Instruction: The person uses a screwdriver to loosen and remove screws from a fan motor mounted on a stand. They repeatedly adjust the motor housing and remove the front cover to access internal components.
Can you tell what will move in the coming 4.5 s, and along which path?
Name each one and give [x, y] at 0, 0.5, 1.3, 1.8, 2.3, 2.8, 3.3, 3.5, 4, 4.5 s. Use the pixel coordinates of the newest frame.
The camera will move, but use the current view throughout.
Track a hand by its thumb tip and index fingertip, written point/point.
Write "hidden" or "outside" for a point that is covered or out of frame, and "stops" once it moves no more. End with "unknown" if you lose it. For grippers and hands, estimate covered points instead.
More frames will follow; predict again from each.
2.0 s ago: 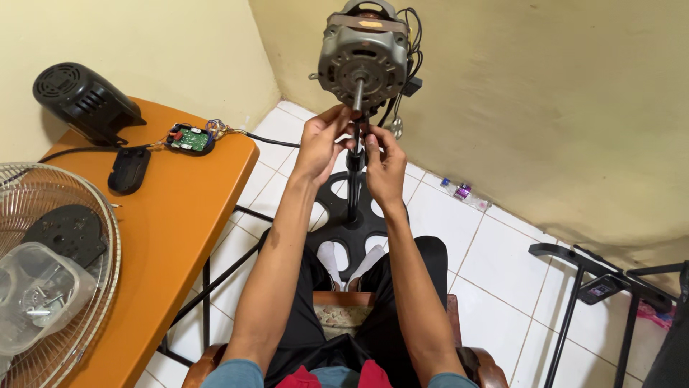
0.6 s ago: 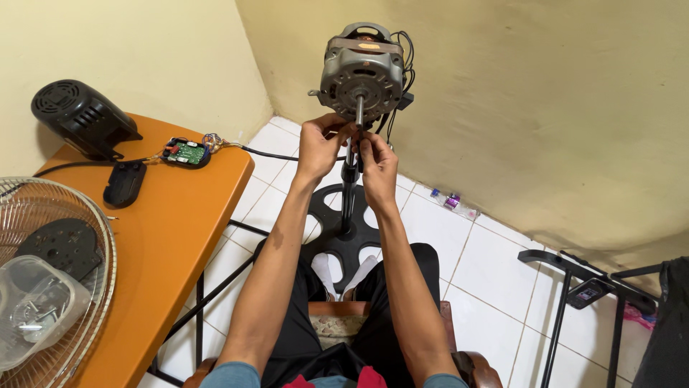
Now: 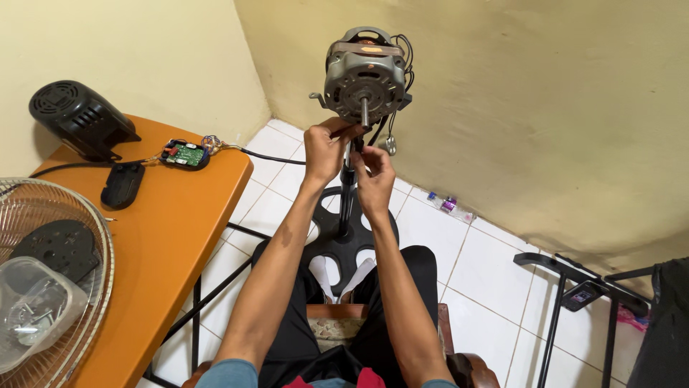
gray fan motor on stand: [365, 79] [366, 79] [369, 76] [370, 70] [367, 75] [365, 79] [376, 68] [372, 67] [370, 71] [368, 73]
left hand: [358, 128]/[359, 123] [360, 128]/[360, 123] [358, 120]/[330, 121] [367, 88]/[359, 44] [366, 100]/[353, 51] [361, 103]/[351, 55] [376, 90]/[362, 43] [371, 94]/[358, 45] [368, 93]/[356, 47] [362, 95]/[354, 48]
right hand: [355, 155]/[361, 150] [354, 154]/[350, 150] [367, 149]/[366, 140] [367, 146]/[356, 146] [369, 147]/[354, 157] [374, 148]/[360, 157] [373, 149]/[355, 151] [377, 145]/[363, 152] [366, 144]/[356, 148] [367, 151]/[358, 155]

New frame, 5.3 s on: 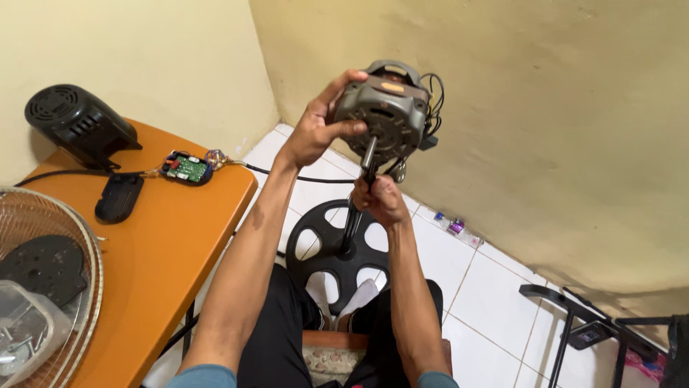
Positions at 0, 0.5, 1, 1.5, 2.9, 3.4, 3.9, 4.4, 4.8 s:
left hand: [364, 131]/[364, 75] [367, 131]/[366, 78] [370, 137]/[368, 83] [383, 145]/[375, 88] [350, 159]/[339, 147] [380, 168]/[381, 163] [380, 167]/[378, 160] [382, 173]/[376, 168] [380, 184]/[372, 172]
right hand: [383, 184]/[367, 193] [377, 179]/[360, 188] [355, 188]/[360, 194] [360, 181]/[364, 189] [365, 181]/[383, 185] [374, 190]/[384, 174] [373, 188]/[382, 179] [368, 198]/[380, 182] [373, 196]/[379, 190]

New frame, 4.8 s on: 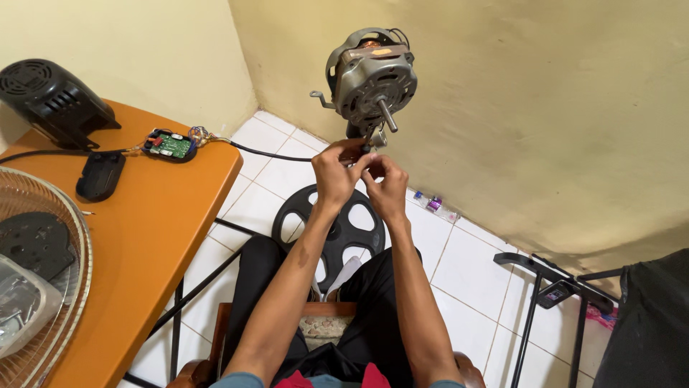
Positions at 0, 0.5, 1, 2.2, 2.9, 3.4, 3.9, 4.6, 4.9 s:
left hand: [371, 152]/[363, 142] [367, 154]/[366, 140] [372, 164]/[361, 150] [360, 159]/[358, 152] [361, 161]/[366, 155] [360, 159]/[372, 154] [355, 156]/[364, 151] [354, 153]/[370, 154] [362, 158]/[365, 155]
right hand: [363, 167]/[368, 161] [378, 125]/[375, 131] [374, 132]/[373, 124] [374, 131]/[372, 127] [370, 132]/[370, 128] [371, 132]/[370, 127] [373, 130]/[371, 128] [371, 131]/[369, 130] [372, 130]/[371, 124]

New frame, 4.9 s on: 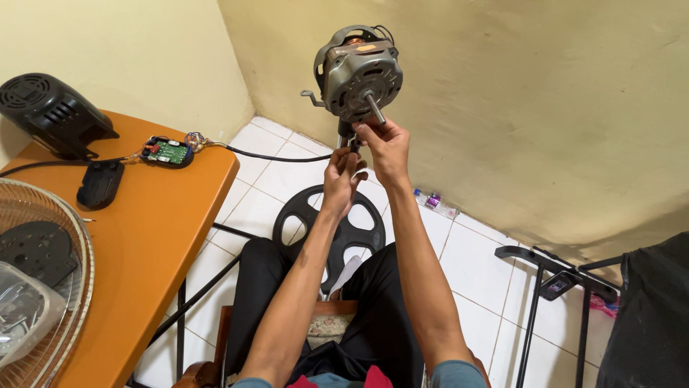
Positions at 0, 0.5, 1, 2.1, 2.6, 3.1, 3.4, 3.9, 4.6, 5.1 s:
black-handled screwdriver: [350, 155] [350, 157] [367, 175] hidden [261, 185] [52, 231] outside outside outside [118, 216]
small metal screw: hidden hidden [378, 155] [425, 202] [301, 180] [108, 204] [13, 269] [8, 283] outside hidden
left hand: [353, 154]/[355, 151] [354, 155]/[358, 153] [364, 183]/[371, 175] [415, 201]/[407, 218] [294, 181]/[297, 173] [90, 212]/[87, 209] outside outside outside [102, 225]/[102, 218]
right hand: [360, 125]/[359, 120] [361, 126]/[359, 125] [383, 160]/[382, 152] [426, 211]/[426, 201] [306, 185]/[300, 179] [117, 207]/[115, 205] [19, 270]/[22, 267] [27, 277]/[6, 280] outside [121, 241]/[109, 213]

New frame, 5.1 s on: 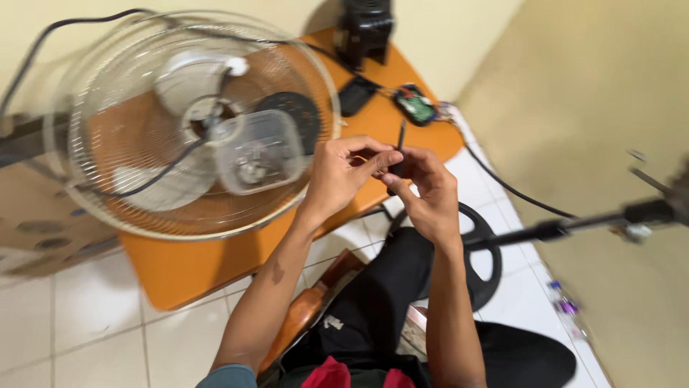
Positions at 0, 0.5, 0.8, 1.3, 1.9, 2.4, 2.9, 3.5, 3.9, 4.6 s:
gray fan motor on stand: [683, 192] [683, 192] outside [687, 173] [678, 177] [679, 177] [682, 176] outside outside outside
black-handled screwdriver: [398, 156] [572, 245] [599, 250] [588, 227] [588, 221] [589, 220] [576, 221] [580, 222] [579, 217] [582, 216]
left hand: [394, 159]/[392, 151] [595, 203]/[594, 191] [647, 206]/[640, 205] [622, 194]/[612, 202] [604, 206]/[607, 202] [608, 206]/[610, 200] [608, 213]/[610, 203] [644, 193]/[651, 176] [677, 208]/outside [656, 206]/outside
right hand: [385, 177]/[394, 149] [556, 252]/[564, 233] [583, 253]/[587, 241] [575, 234]/[588, 224] [578, 226]/[591, 212] [581, 223]/[592, 210] [582, 228]/[570, 219] [580, 227]/[569, 214] [581, 222]/[560, 207] [575, 219]/[562, 213]

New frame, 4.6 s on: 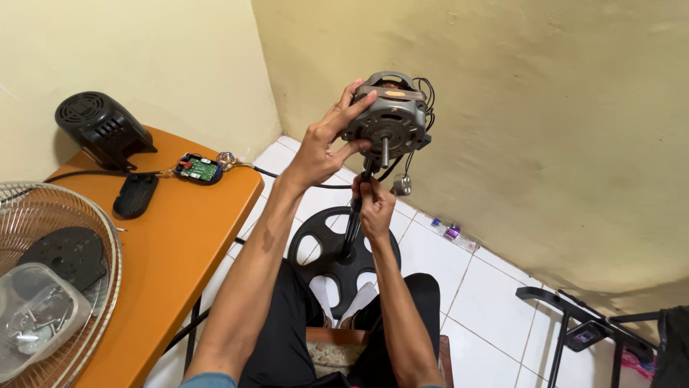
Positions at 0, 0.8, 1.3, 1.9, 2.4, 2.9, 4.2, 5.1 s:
left hand: [369, 149]/[374, 95] [372, 160]/[368, 155] stops
right hand: [364, 180]/[354, 181] [364, 177]/[368, 173] [362, 186]/[368, 182] [357, 188]/[366, 184] [359, 189]/[366, 184] stops

